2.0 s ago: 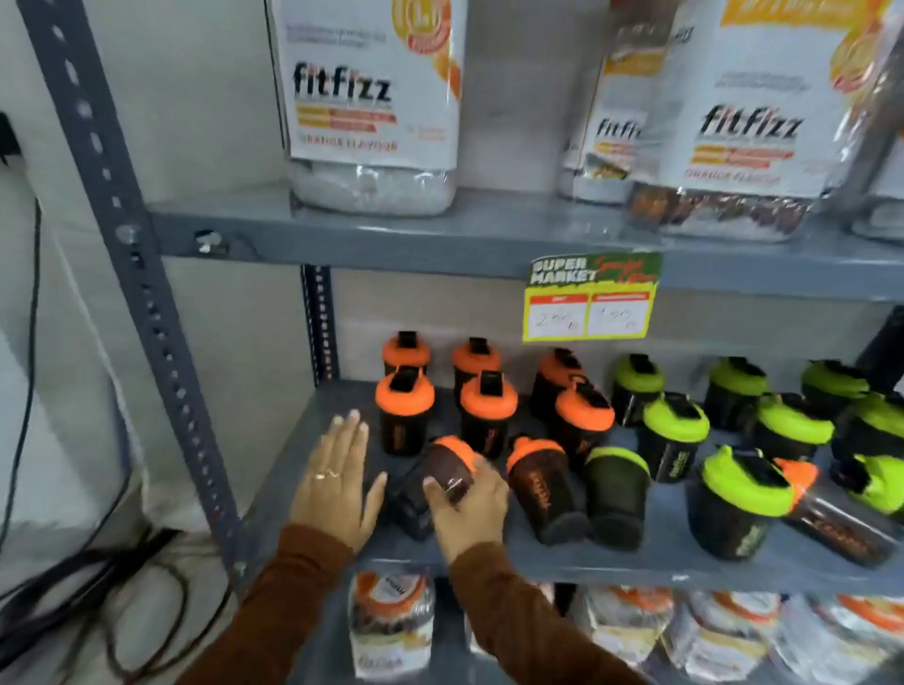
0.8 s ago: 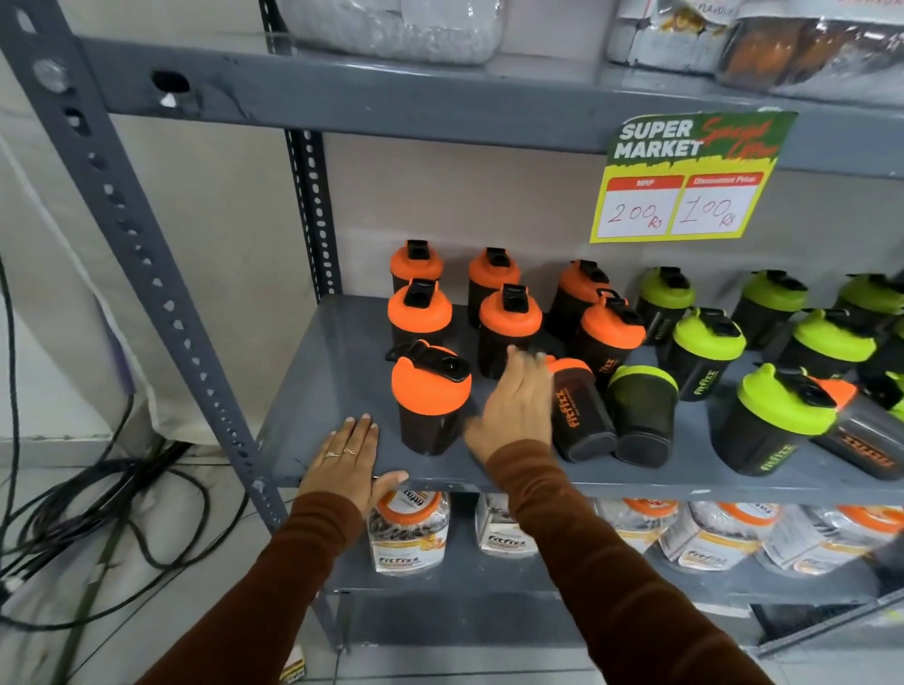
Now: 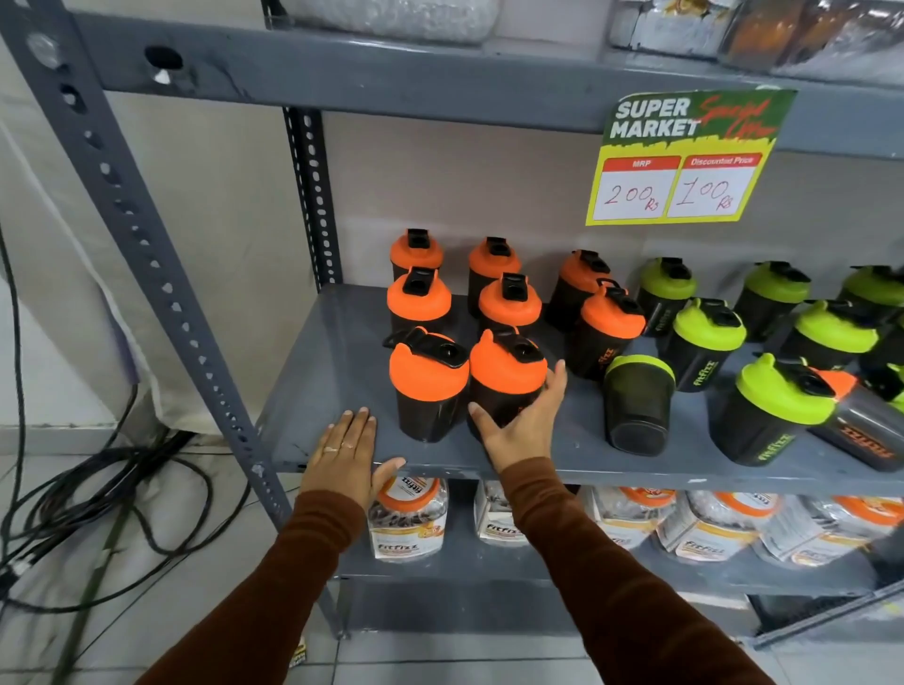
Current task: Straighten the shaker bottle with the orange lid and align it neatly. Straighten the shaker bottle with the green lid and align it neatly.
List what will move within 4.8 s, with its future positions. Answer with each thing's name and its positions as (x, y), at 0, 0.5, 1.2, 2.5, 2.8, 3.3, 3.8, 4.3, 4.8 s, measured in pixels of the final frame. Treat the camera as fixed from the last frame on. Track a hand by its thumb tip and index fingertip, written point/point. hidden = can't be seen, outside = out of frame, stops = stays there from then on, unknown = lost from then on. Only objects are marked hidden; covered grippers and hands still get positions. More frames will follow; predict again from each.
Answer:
black shaker bottle with green lid: (638, 403) (633, 386) (871, 344) outside stops
black shaker bottle with orange lid: (857, 421) (857, 421) (857, 421) (828, 401) outside (660, 376) (646, 395) stops
black shaker bottle with green lid: (890, 388) (890, 388) (890, 388) (890, 388) (890, 388) (890, 388) (890, 388) (890, 388) outside
left hand: (405, 449)/(367, 412) (551, 503)/(542, 471) (714, 464)/(638, 463) (750, 482)/(651, 420) (748, 483)/(655, 418) (616, 469)/(575, 436) (622, 489)/(583, 460) outside/(873, 450) outside/(852, 421)
right hand: (469, 410)/(552, 364) (606, 380)/(680, 352) (841, 377)/(903, 315) (831, 438)/(873, 366) (897, 406)/outside (641, 413)/(680, 351) (661, 460)/(687, 409) outside outside

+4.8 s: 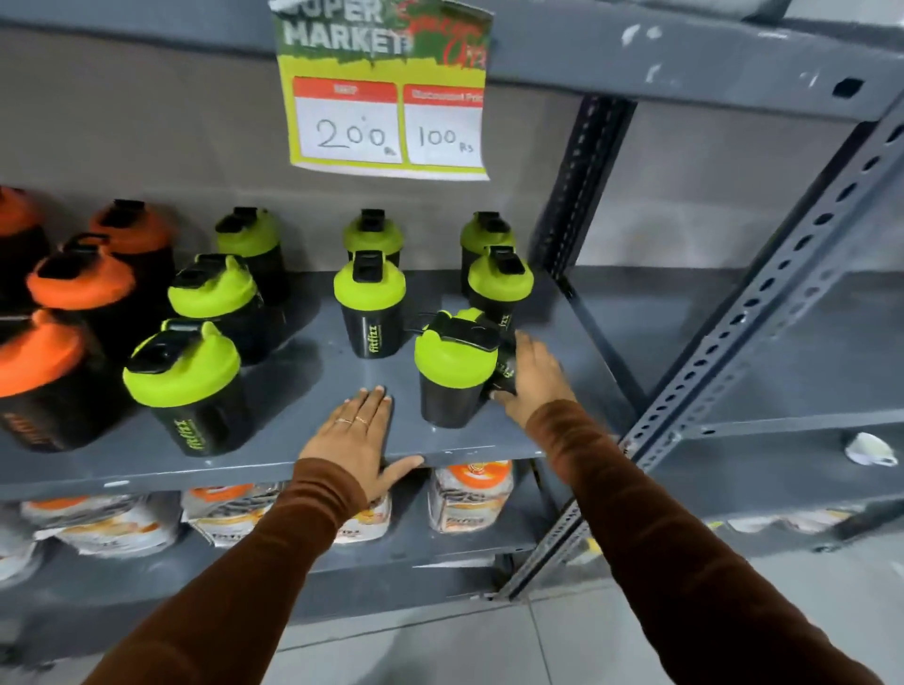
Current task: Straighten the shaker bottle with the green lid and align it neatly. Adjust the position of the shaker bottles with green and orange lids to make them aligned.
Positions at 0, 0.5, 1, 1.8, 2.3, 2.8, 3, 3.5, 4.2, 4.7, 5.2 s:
black shaker bottle with green lid: (455, 369) (455, 369) (455, 369) (455, 369) (455, 369) (455, 369) (455, 369) (455, 369) (454, 374) (415, 370) (395, 373)
black shaker bottle with green lid: (501, 359) (514, 365) (554, 363) (542, 368) (546, 373) (546, 373) (546, 373) (546, 373) (551, 363) (540, 367) (531, 371)
left hand: (420, 455)/(386, 387) (421, 456)/(385, 387) (425, 456)/(384, 387) (426, 455)/(385, 388) (428, 455)/(386, 386) (427, 457)/(388, 383) (426, 457)/(388, 384) (427, 458)/(388, 383) (494, 409)/(411, 356) (444, 422)/(374, 357) (421, 428)/(359, 370)
right hand: (493, 390)/(521, 329) (513, 402)/(543, 344) (524, 398)/(582, 376) (505, 404)/(570, 394) (568, 330)/(603, 296) (493, 289)/(501, 253) (494, 288)/(504, 251) (491, 284)/(515, 258) (507, 393)/(594, 354) (504, 421)/(561, 367) (500, 426)/(550, 373)

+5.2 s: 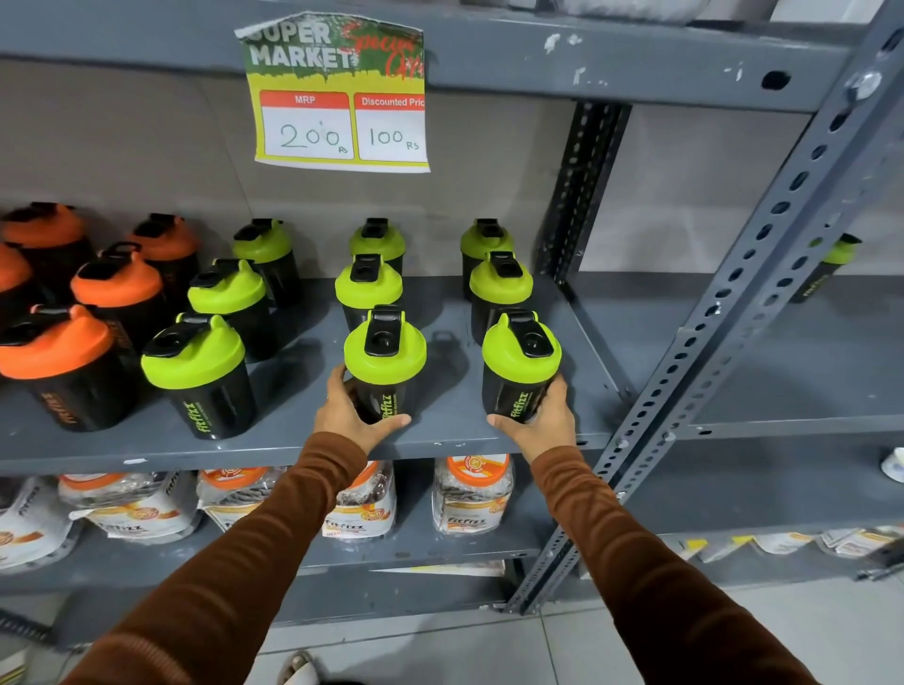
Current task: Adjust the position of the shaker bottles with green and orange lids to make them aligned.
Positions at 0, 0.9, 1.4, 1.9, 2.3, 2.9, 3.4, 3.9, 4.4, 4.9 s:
left hand: (409, 420)/(354, 364) (404, 429)/(357, 373) (400, 427)/(354, 374) (398, 428)/(354, 375) (362, 428)/(326, 371) (111, 408)/(25, 375) (109, 430)/(60, 368) (102, 446)/(60, 368) (100, 445)/(58, 369) outside
right hand: (488, 421)/(539, 371) (485, 427)/(530, 381) (486, 427)/(530, 383) (487, 426)/(534, 377) (429, 447)/(477, 410) (157, 422)/(264, 362) (180, 422)/(257, 372) (180, 428)/(252, 379) (173, 430)/(256, 374) outside

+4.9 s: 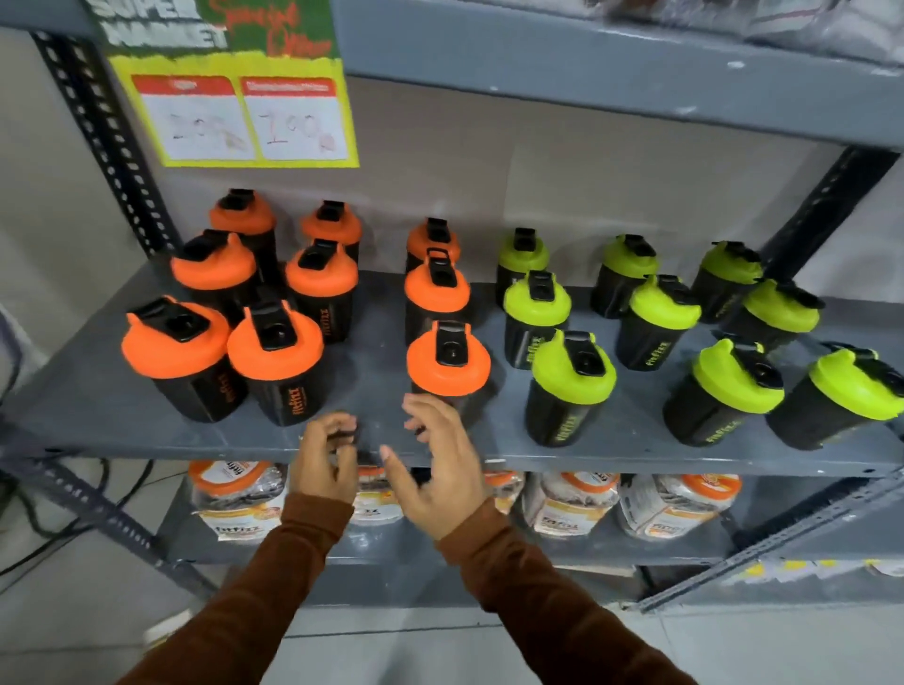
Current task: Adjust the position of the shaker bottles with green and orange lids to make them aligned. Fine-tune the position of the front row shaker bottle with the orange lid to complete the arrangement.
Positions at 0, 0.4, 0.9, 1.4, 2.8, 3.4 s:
black shaker bottle with orange lid: (280, 362) (287, 360) (310, 365) (317, 370) stops
left hand: (347, 443)/(351, 417) (247, 396)/(143, 377) (231, 405)/(150, 357) (213, 430)/(139, 363) (190, 438)/(144, 376) (193, 441)/(141, 378)
right hand: (388, 439)/(409, 394) (268, 422)/(350, 350) (276, 421)/(348, 355) (280, 433)/(340, 378) (279, 434)/(330, 393) (279, 435)/(331, 389)

